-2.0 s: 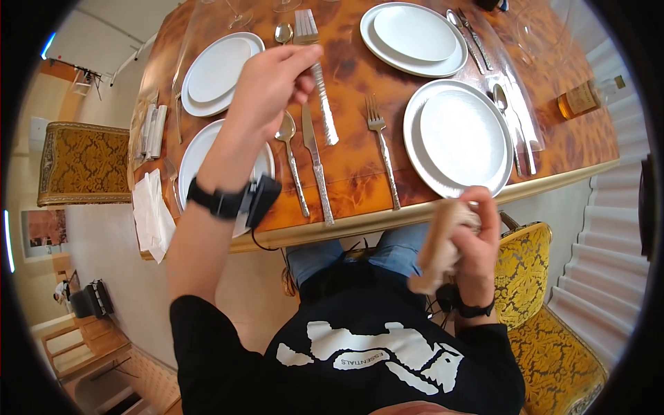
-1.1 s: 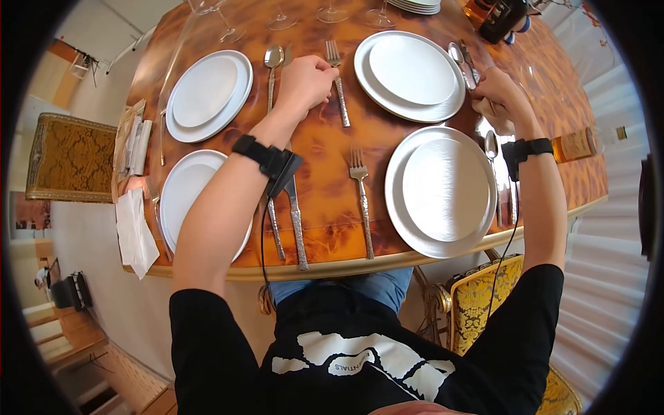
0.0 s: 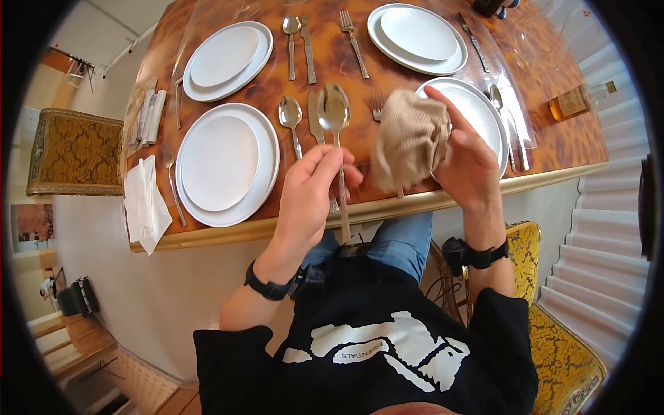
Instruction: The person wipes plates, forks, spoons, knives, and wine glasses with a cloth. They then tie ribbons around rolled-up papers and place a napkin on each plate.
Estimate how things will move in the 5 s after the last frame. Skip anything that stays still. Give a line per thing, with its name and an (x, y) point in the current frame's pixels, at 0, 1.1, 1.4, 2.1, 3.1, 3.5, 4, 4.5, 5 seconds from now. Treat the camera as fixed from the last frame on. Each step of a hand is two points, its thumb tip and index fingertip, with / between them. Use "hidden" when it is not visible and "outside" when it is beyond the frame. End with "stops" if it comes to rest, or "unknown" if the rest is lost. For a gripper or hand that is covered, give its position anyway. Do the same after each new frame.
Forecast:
beige cloth: (411, 140) (400, 158) (373, 162) (409, 173) (494, 75) (496, 73) (528, 64) (418, 180) (366, 147)
silver spoon: (338, 156) (371, 189) (329, 158) (281, 150) (464, 34) (461, 40) stops
silver table knife: (473, 43) (473, 43) (473, 43) (473, 43) (473, 43) (469, 31) (500, 12) (330, 183) (360, 216)
left hand: (336, 152)/(349, 160) (364, 210)/(372, 210) (331, 169)/(343, 146) (260, 148)/(270, 133) (317, 179)/(319, 157) (317, 178)/(319, 156) (325, 181)/(330, 157) (344, 185)/(356, 188) (376, 228)/(375, 235)
right hand: (456, 133)/(427, 91) (395, 158)/(396, 143) (377, 180)/(369, 156) (400, 176)/(398, 158) (470, 36)/(484, 48) (476, 52)/(486, 50) (517, 41)/(517, 41) (403, 174)/(398, 160) (370, 158)/(382, 113)

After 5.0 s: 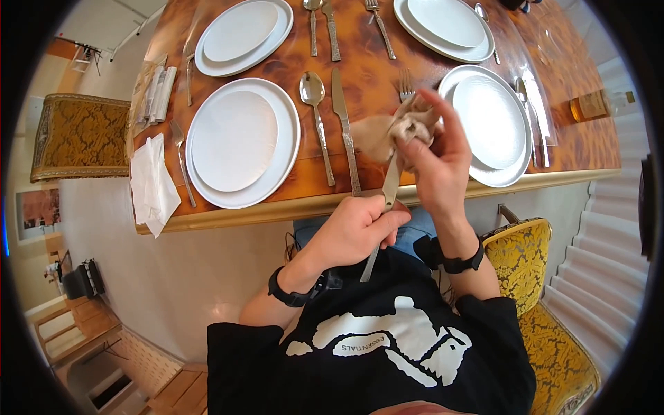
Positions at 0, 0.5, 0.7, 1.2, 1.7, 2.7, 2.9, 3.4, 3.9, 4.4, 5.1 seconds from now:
beige cloth: (399, 130) (376, 167) (363, 181) (503, 118) (523, 61) (564, 57) (579, 95) (541, 150) (388, 115) (449, 100) (349, 176)
silver table knife: (387, 202) (328, 170) (319, 156) (517, 68) (509, 27) (502, 34) stops
silver fork: (189, 77) (189, 77) (189, 77) (189, 77) (189, 77) (189, 77) (188, 72) (154, 65) (378, 164) (362, 206) (303, 149)
left hand: (404, 216)/(402, 223) (343, 165)/(364, 150) (324, 163)/(347, 134) (310, 143)/(321, 110) (294, 152)/(306, 123) (168, 100)/(170, 94) (185, 78)/(179, 79) (162, 72)/(162, 77) (375, 190)/(382, 181) (368, 190)/(380, 184) (290, 149)/(301, 128)
right hand: (404, 141)/(417, 95) (383, 179)/(371, 138) (372, 192)/(359, 142) (509, 113)/(490, 84) (517, 40)/(517, 44) (581, 55)/(576, 45) (609, 116)/(602, 97) (566, 160)/(560, 132) (387, 122)/(402, 94) (462, 92)/(475, 70) (347, 179)/(343, 159)

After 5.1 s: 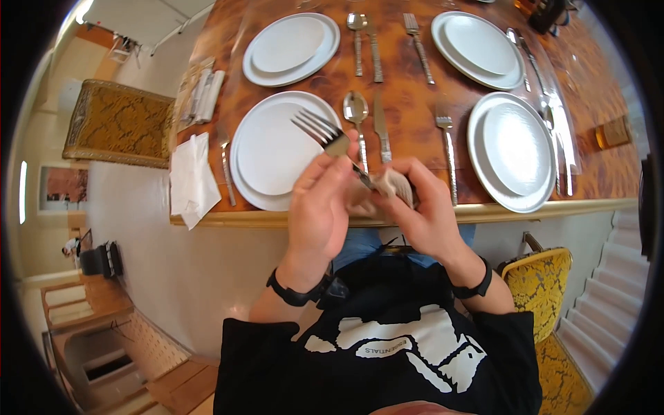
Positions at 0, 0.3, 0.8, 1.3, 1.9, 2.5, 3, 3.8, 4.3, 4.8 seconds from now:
beige cloth: (386, 191) (428, 215) (468, 222) (467, 211) (500, 232) (424, 142) (461, 142) (430, 212) (459, 214) (463, 220)
silver fork: (351, 164) (220, 95) (240, 77) stops
silver spoon: (357, 43) (357, 43) (357, 43) (357, 43) (353, 32) (429, 191) (419, 213) (350, 52) (368, 35) (376, 21)
left hand: (337, 162)/(347, 145) (205, 77)/(216, 70) (241, 63)/(242, 69) (272, 33)/(268, 38) (356, 40)/(351, 44) (423, 212)/(426, 201) (422, 216)/(426, 220) (344, 43)/(346, 54) (359, 35)/(345, 41) (378, 50)/(370, 52)
right hand: (385, 194)/(382, 175) (426, 210)/(427, 194) (470, 216)/(474, 202) (483, 219)/(479, 178) (511, 238)/(515, 221) (440, 169)/(437, 152) (470, 152)/(470, 146) (446, 222)/(438, 218) (472, 224)/(469, 220) (475, 230)/(473, 226)

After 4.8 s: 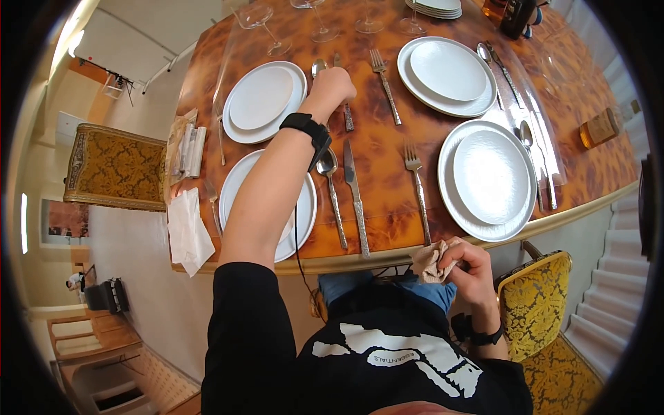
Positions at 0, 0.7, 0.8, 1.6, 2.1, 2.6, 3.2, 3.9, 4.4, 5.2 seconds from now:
beige cloth: (433, 261) (477, 218) (466, 198) (432, 200) (411, 263) (445, 262) (436, 269) (527, 263) (560, 243) (555, 209)
silver table knife: (344, 93) (385, 156) (402, 213) (361, 231) (331, 148) (346, 85) (344, 90) (343, 82) stops
clear wine glass: (414, 11) (414, 11) (414, 11) (414, 11) (414, 11) (414, 11) (414, 11) (414, 11) outside (415, 193)
left hand: (346, 95)/(339, 97) (384, 173)/(381, 168) (398, 237)/(398, 229) (375, 244)/(382, 247) (335, 126)/(335, 136) (353, 78)/(346, 85) (352, 83)/(334, 88) (434, 24)/(409, 23) outside (433, 257)/(383, 147)
right hand: (447, 269)/(442, 267) (493, 233)/(505, 198) (476, 215)/(491, 178) (440, 209)/(450, 199) (408, 271)/(422, 262) (441, 268)/(457, 262) (433, 277)/(449, 268) (538, 259)/(541, 254) (572, 238)/(571, 236) (560, 235)/(568, 200)

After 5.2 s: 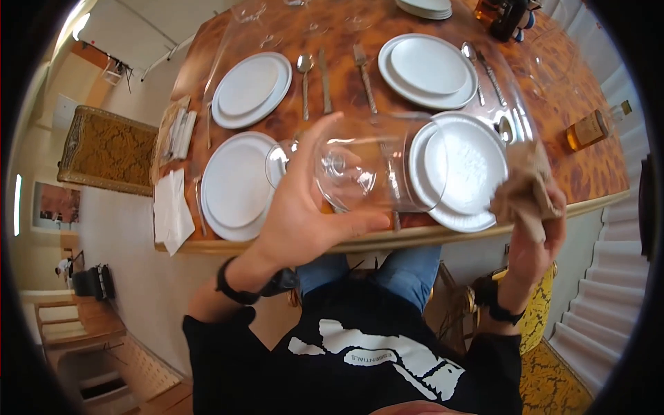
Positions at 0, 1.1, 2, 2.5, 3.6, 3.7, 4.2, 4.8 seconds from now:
beige cloth: (525, 192) (355, 230) (326, 262) (345, 239) outside outside outside (459, 35)
clear wine glass: (368, 164) (319, 206) (310, 238) (312, 202) outside outside outside (389, 14)
clear wine glass: (356, 12) (356, 12) (356, 12) (356, 12) (356, 12) (356, 12) (362, 10) (345, 66)
left hand: (382, 224)/(337, 120) (316, 248)/(302, 175) (278, 210)/(315, 218) (312, 254)/(276, 169) outside outside outside (330, 97)/(295, 39)
right hand: (531, 219)/(540, 183) (374, 249)/(347, 234) (366, 251)/(357, 237) (348, 262)/(319, 227) outside outside outside (483, 35)/(481, 17)

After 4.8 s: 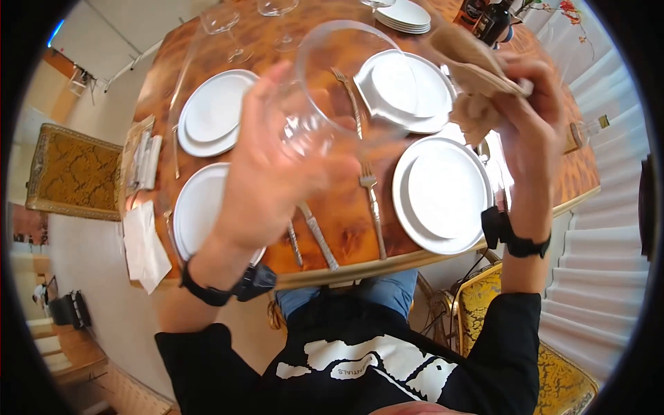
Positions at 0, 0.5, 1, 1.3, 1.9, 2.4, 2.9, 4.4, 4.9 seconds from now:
beige cloth: (475, 83) (380, 259) (399, 237) (389, 247) (406, 267) (490, 201) (539, 203) (537, 221) (496, 186)
clear wine glass: (337, 99) (331, 192) (338, 221) (336, 230) (349, 267) (355, 153) (324, 16) (331, 5) (331, 5)
clear wine glass: (279, 12) (279, 12) (279, 12) (279, 12) (279, 12) (279, 12) (279, 12) outside (309, 179)
left hand: (346, 162)/(291, 71) (357, 241)/(286, 173) (364, 283)/(311, 189) (360, 299)/(300, 192) (309, 282)/(356, 248) (376, 212)/(346, 128) outside outside (338, 244)/(289, 144)
right hand: (499, 86)/(503, 69) (403, 295)/(365, 257) (404, 261)/(391, 248) (404, 275)/(384, 263) (422, 274)/(418, 266) (499, 224)/(480, 195) (549, 213)/(546, 193) (543, 222)/(547, 208) (501, 209)/(505, 208)

